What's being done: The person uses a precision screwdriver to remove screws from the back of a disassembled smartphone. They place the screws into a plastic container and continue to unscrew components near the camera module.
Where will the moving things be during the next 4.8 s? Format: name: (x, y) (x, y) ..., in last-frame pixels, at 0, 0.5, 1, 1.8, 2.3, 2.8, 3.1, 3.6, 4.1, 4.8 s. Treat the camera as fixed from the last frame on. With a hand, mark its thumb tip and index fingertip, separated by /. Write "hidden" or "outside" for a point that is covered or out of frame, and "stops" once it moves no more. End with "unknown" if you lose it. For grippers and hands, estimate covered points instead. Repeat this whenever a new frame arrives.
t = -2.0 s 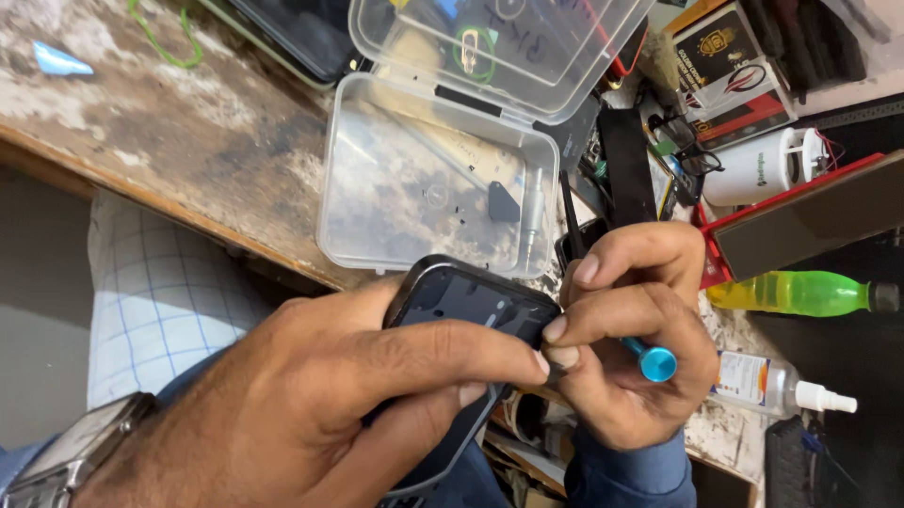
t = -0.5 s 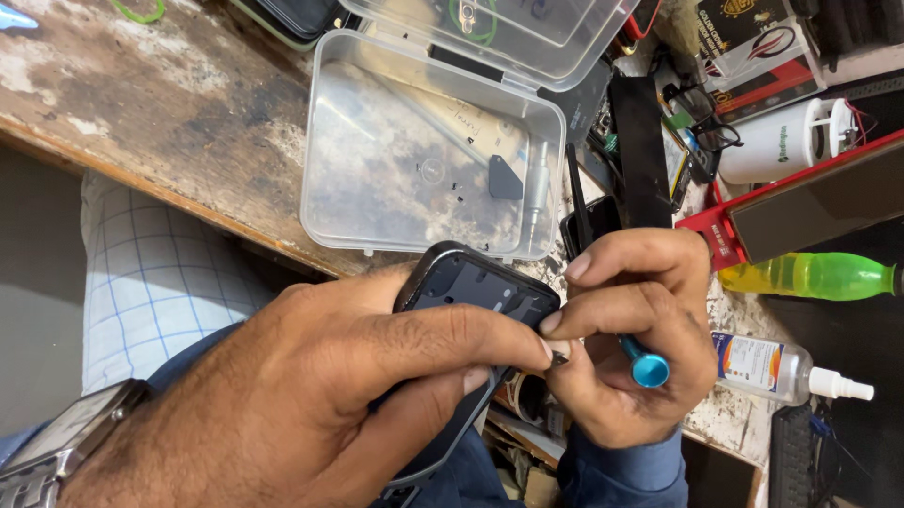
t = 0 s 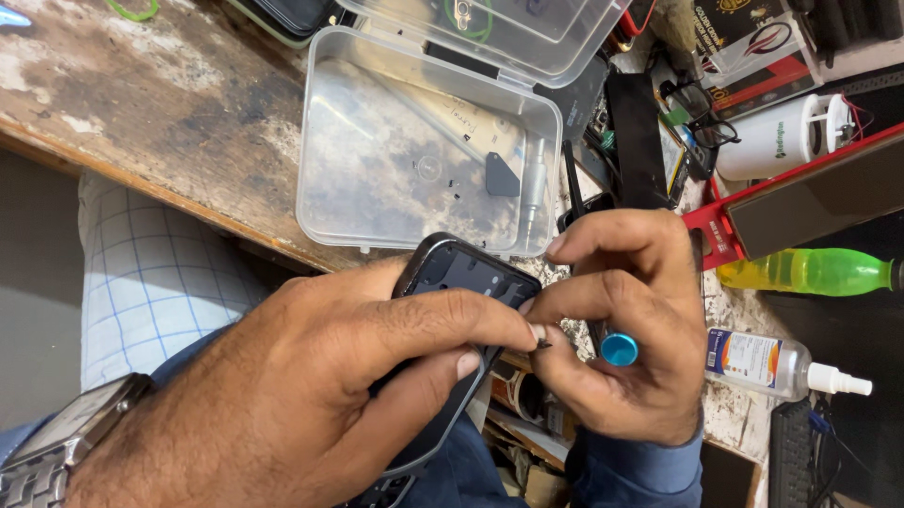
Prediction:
blue precision screwdriver: (607, 340) (617, 313) (622, 302) (611, 304) (605, 296) (598, 281) (595, 276) (594, 276) (715, 296) (685, 388)
left hand: (452, 377)/(508, 339) (463, 384)/(519, 341) (468, 381)/(527, 353) (470, 382)/(524, 359) (466, 372)/(519, 345) (466, 358)/(517, 328) (464, 360)/(518, 327) (455, 353)/(506, 323) (465, 360)/(511, 335) (453, 345)/(476, 306)
right hand: (540, 326)/(546, 296) (546, 324)/(577, 294) (550, 323)/(579, 286) (540, 320)/(560, 291) (541, 313)/(555, 287) (535, 301)/(544, 269) (536, 298)/(545, 265) (532, 297)/(532, 257) (743, 278)/(685, 263) (684, 407)/(797, 401)

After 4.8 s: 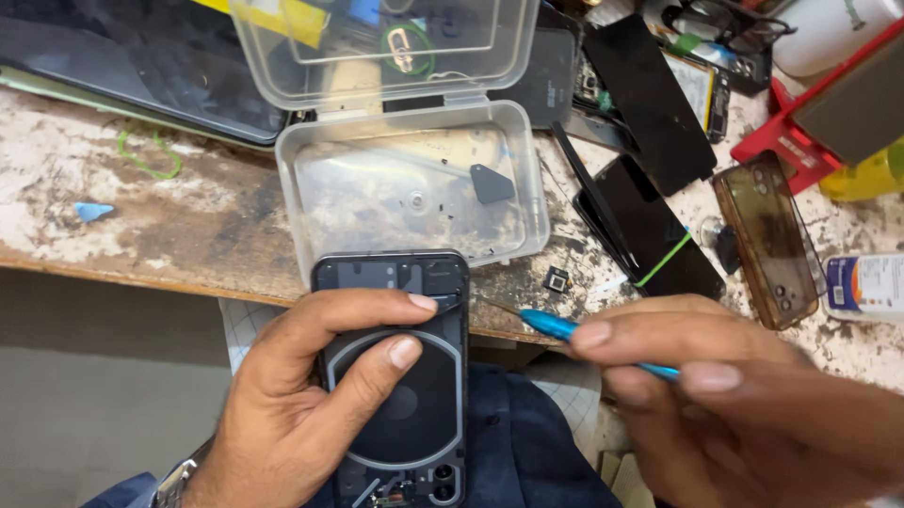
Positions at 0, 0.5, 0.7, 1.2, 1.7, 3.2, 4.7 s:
black smartphone with exposed back: (394, 389) (395, 389) (396, 389) (390, 379) (372, 370) (388, 382) (397, 375)
blue precision screwdriver: (600, 343) (579, 340) (574, 340) (557, 345) (571, 339) (569, 348) (597, 347)
left hand: (403, 354)/(415, 315) (404, 357)/(414, 316) (407, 358)/(418, 316) (412, 356)/(434, 313) (397, 364)/(432, 313) (402, 371)/(442, 337) (412, 372)/(450, 331)
right hand: (627, 362)/(687, 330) (599, 362)/(659, 333) (592, 360)/(643, 334) (575, 384)/(555, 356) (647, 408)/(587, 354) (610, 420)/(566, 371) (635, 407)/(618, 323)

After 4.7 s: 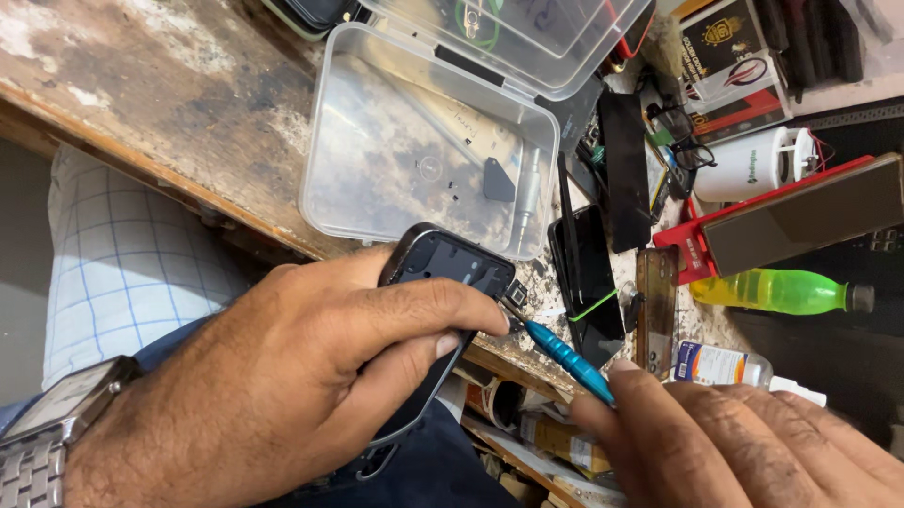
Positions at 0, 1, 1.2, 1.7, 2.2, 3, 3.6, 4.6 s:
black smartphone with exposed back: (410, 353) (414, 358) (414, 360) (411, 361) (412, 362) (418, 378) (437, 367) (437, 386)
blue precision screwdriver: (590, 378) (591, 381) (597, 378) (604, 375) (592, 370) (711, 384) (639, 321) (563, 325)
left hand: (431, 355)/(481, 324) (435, 355)/(485, 326) (431, 355)/(480, 326) (435, 358)/(482, 329) (448, 357)/(491, 324) (449, 356)/(496, 270) (457, 350)/(466, 199) (488, 350)/(498, 251)
right hand: (608, 441)/(621, 364) (614, 444)/(630, 375) (621, 432)/(641, 367) (605, 424)/(620, 353) (583, 418)/(586, 373) (686, 380)/(705, 371) (580, 335)/(605, 265) (522, 316)/(511, 305)

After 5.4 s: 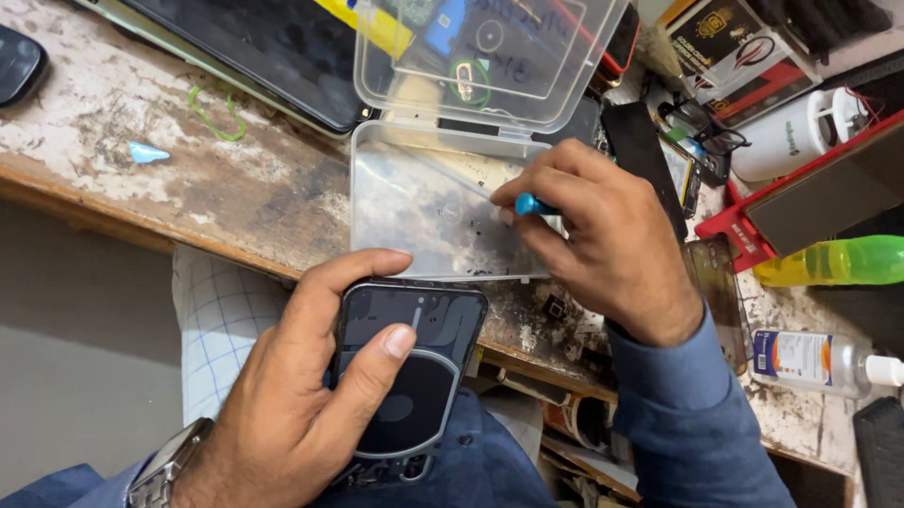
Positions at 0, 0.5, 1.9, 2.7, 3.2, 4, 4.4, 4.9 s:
black smartphone with exposed back: (401, 388) (390, 386) (440, 384) (437, 401) stops
blue precision screwdriver: (540, 206) (495, 215) (667, 258) (578, 320) (578, 292) (581, 279) (583, 282) (580, 272)
left hand: (399, 339)/(399, 260) (389, 334)/(392, 255) (448, 313)/(459, 223) (458, 329)/(462, 224) (452, 316)/(458, 224) (453, 317)/(457, 230) (453, 315)/(459, 231) (460, 328)/(467, 238)
right hand: (507, 221)/(503, 196) (479, 236)/(481, 206) (640, 282)/(628, 267) (534, 292)/(549, 285) (533, 294)/(554, 287) (533, 295)/(560, 279) (534, 304)/(556, 280) (531, 297)/(556, 277)

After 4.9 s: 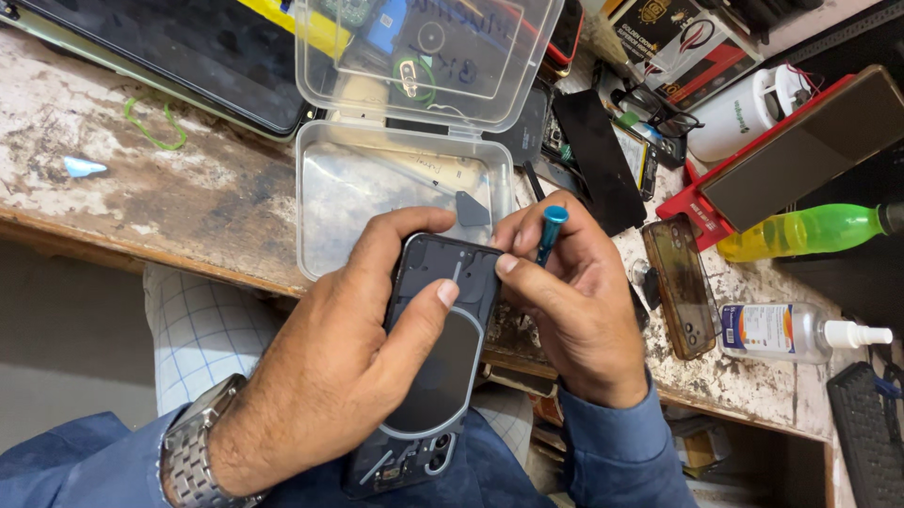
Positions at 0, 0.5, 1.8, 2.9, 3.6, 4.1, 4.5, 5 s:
black smartphone with exposed back: (428, 361) (413, 353) (408, 356) (417, 341) (420, 341) (422, 342) (416, 345) (413, 332)
blue precision screwdriver: (548, 236) (645, 251) (592, 289) (593, 252) (605, 253) (596, 252) (599, 245) (603, 240)
left hand: (445, 292)/(443, 215) (421, 277)/(416, 204) (420, 282)/(413, 208) (426, 270)/(417, 195) (426, 264)/(418, 188) (431, 266)/(425, 187) (427, 269)/(418, 187) (415, 254)/(401, 165)
right hand: (508, 264)/(528, 244) (708, 241)/(639, 239) (575, 290)/(638, 275) (578, 285)/(613, 238) (589, 275)/(601, 226) (584, 274)/(587, 236) (582, 278)/(588, 211) (559, 277)/(585, 206)

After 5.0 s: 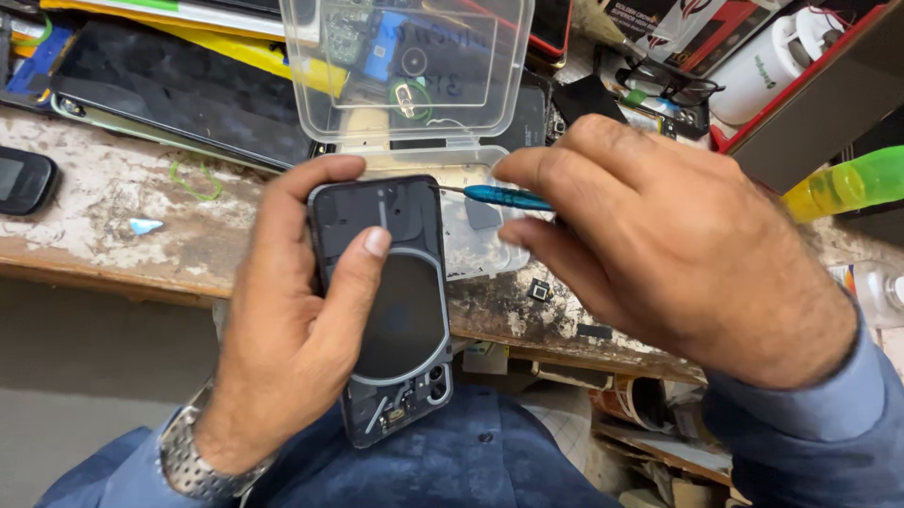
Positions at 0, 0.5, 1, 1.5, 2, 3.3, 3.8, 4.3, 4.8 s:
black smartphone with exposed back: (387, 310) (395, 313) (395, 323) (400, 359) (410, 347) (363, 300) (350, 302) (339, 284) (273, 257)
blue precision screwdriver: (544, 202) (537, 194) (541, 196) (574, 179) (563, 191) (511, 195) (565, 195) (525, 201) (565, 231)
left hand: (378, 239)/(359, 163) (392, 242)/(367, 168) (390, 256)/(365, 180) (392, 296)/(378, 210) (405, 323)/(392, 225) (350, 265)/(319, 181) (335, 268)/(308, 195) (327, 256)/(289, 175) (255, 249)/(255, 233)
right hand: (511, 243)/(519, 172) (507, 232)/(487, 170) (498, 233)/(468, 161) (589, 176)/(616, 162) (579, 185)/(614, 170) (515, 196)/(525, 175) (522, 200)/(513, 189) (493, 209)/(487, 196) (541, 238)/(501, 215)

